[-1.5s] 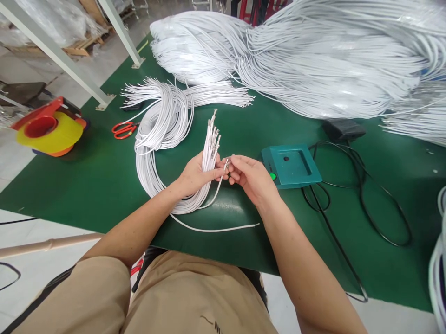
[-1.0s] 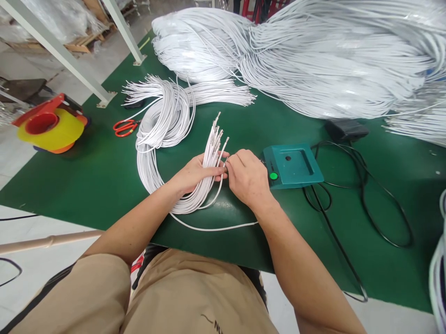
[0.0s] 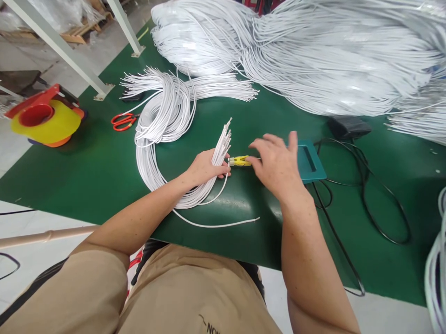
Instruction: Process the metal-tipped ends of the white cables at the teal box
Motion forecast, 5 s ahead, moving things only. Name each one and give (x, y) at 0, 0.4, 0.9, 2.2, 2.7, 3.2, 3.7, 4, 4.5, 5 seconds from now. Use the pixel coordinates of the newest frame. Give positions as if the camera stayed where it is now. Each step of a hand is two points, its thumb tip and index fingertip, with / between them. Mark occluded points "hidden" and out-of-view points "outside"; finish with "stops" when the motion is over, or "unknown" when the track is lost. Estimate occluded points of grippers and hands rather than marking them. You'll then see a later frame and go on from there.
bundle of white metal-tipped cables: (218, 156) (213, 154) (213, 154) (208, 153) (211, 156) (209, 154) (211, 154) (212, 154) (216, 156) (217, 158)
left hand: (231, 170)/(230, 159) (228, 167)/(226, 156) (227, 167)/(226, 156) (223, 167)/(218, 160) (228, 168)/(222, 161) (225, 165)/(225, 149) (227, 165)/(228, 151) (228, 165)/(226, 153) (231, 167)/(229, 156) (228, 170)/(230, 161)
right hand: (257, 154)/(254, 149) (264, 147)/(266, 137) (215, 188)/(218, 199) (226, 156)/(226, 160) (229, 149)/(230, 163) (230, 153)/(228, 159) (229, 156)/(226, 164) (243, 158)/(240, 158) (250, 159)/(242, 159) (234, 157)/(232, 163)

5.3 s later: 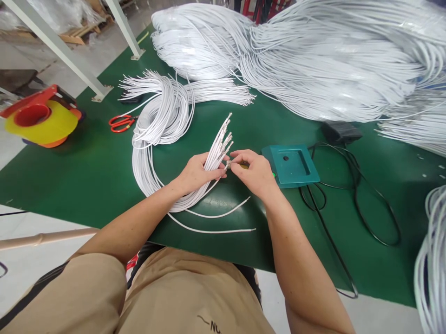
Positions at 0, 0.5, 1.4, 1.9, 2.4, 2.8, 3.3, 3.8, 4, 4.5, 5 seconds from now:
left hand: (225, 172)/(227, 160) (225, 171)/(225, 159) (224, 172)/(224, 162) (221, 166)/(218, 154) (228, 173)/(224, 166) (227, 166)/(217, 159) (230, 171)/(220, 163) (228, 167)/(224, 151) (227, 167)/(227, 152) (228, 171)/(227, 158) (226, 172)/(226, 160)
right hand: (234, 164)/(232, 169) (244, 164)/(238, 164) (262, 153)/(264, 143) (206, 192)/(206, 196) (233, 151)/(233, 156) (227, 155)/(228, 161) (229, 152)/(229, 164) (227, 156)/(226, 160) (230, 158)/(226, 166) (248, 164)/(241, 161) (245, 161)/(240, 162)

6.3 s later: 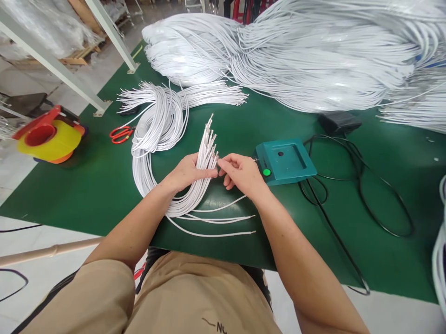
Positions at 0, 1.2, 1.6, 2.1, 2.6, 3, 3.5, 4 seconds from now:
right hand: (217, 160)/(220, 167) (220, 152)/(221, 166) (221, 156)/(221, 163) (223, 161)/(220, 169) (245, 162)/(238, 160) (242, 164)/(237, 161) (244, 159)/(238, 153) (241, 155)/(241, 148)

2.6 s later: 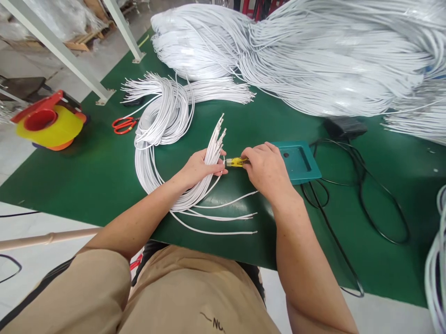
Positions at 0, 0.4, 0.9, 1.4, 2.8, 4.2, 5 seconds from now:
left hand: (228, 166)/(226, 154) (227, 168)/(226, 156) (227, 170)/(227, 159) (225, 166)/(222, 154) (227, 167)/(217, 161) (228, 167)/(227, 154) (226, 172)/(226, 160)
right hand: (251, 161)/(243, 159) (247, 163)/(242, 160) (249, 158)/(243, 152) (248, 154)/(248, 146) (227, 155)/(226, 158) (232, 159)/(229, 160) (250, 157)/(246, 157)

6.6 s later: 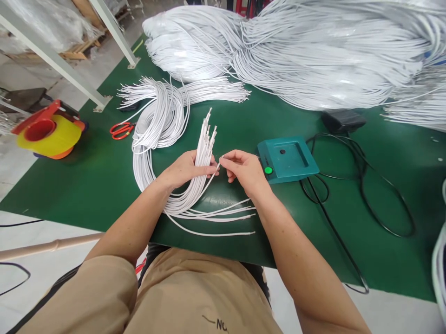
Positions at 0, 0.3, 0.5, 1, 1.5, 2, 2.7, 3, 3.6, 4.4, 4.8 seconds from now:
left hand: (218, 170)/(215, 164) (221, 168)/(213, 163) (223, 168)/(214, 162) (222, 168)/(213, 161) (221, 166)/(223, 152) (224, 168)/(223, 156) (222, 169)/(221, 158) (220, 165)/(216, 151) (225, 170)/(222, 161) (226, 170)/(218, 162) (224, 166)/(216, 156)
right hand: (219, 159)/(221, 162) (221, 156)/(223, 161) (223, 157)/(227, 163) (223, 151)/(224, 161) (224, 158)/(221, 166) (245, 160)/(240, 162) (260, 147)/(263, 134) (215, 176)/(216, 178) (227, 150)/(228, 154) (223, 147)/(224, 162) (225, 150)/(224, 159)

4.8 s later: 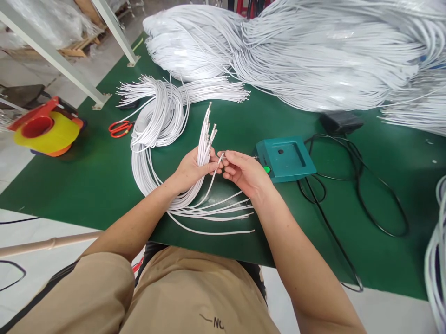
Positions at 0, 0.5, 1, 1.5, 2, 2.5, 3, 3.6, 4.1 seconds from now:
left hand: (222, 165)/(215, 155) (221, 165)/(221, 152) (224, 168)/(220, 158) (223, 168)/(221, 159) (217, 164)/(213, 150) (214, 173)/(218, 155) (213, 169)/(215, 152) (219, 164)/(211, 157) (223, 166)/(214, 158)
right hand: (224, 149)/(223, 158) (224, 156)/(221, 163) (245, 159)/(238, 160) (257, 147)/(259, 136) (205, 182)/(208, 184) (212, 196)/(213, 206) (211, 160)/(216, 166) (220, 153)/(222, 158) (224, 147)/(221, 158)

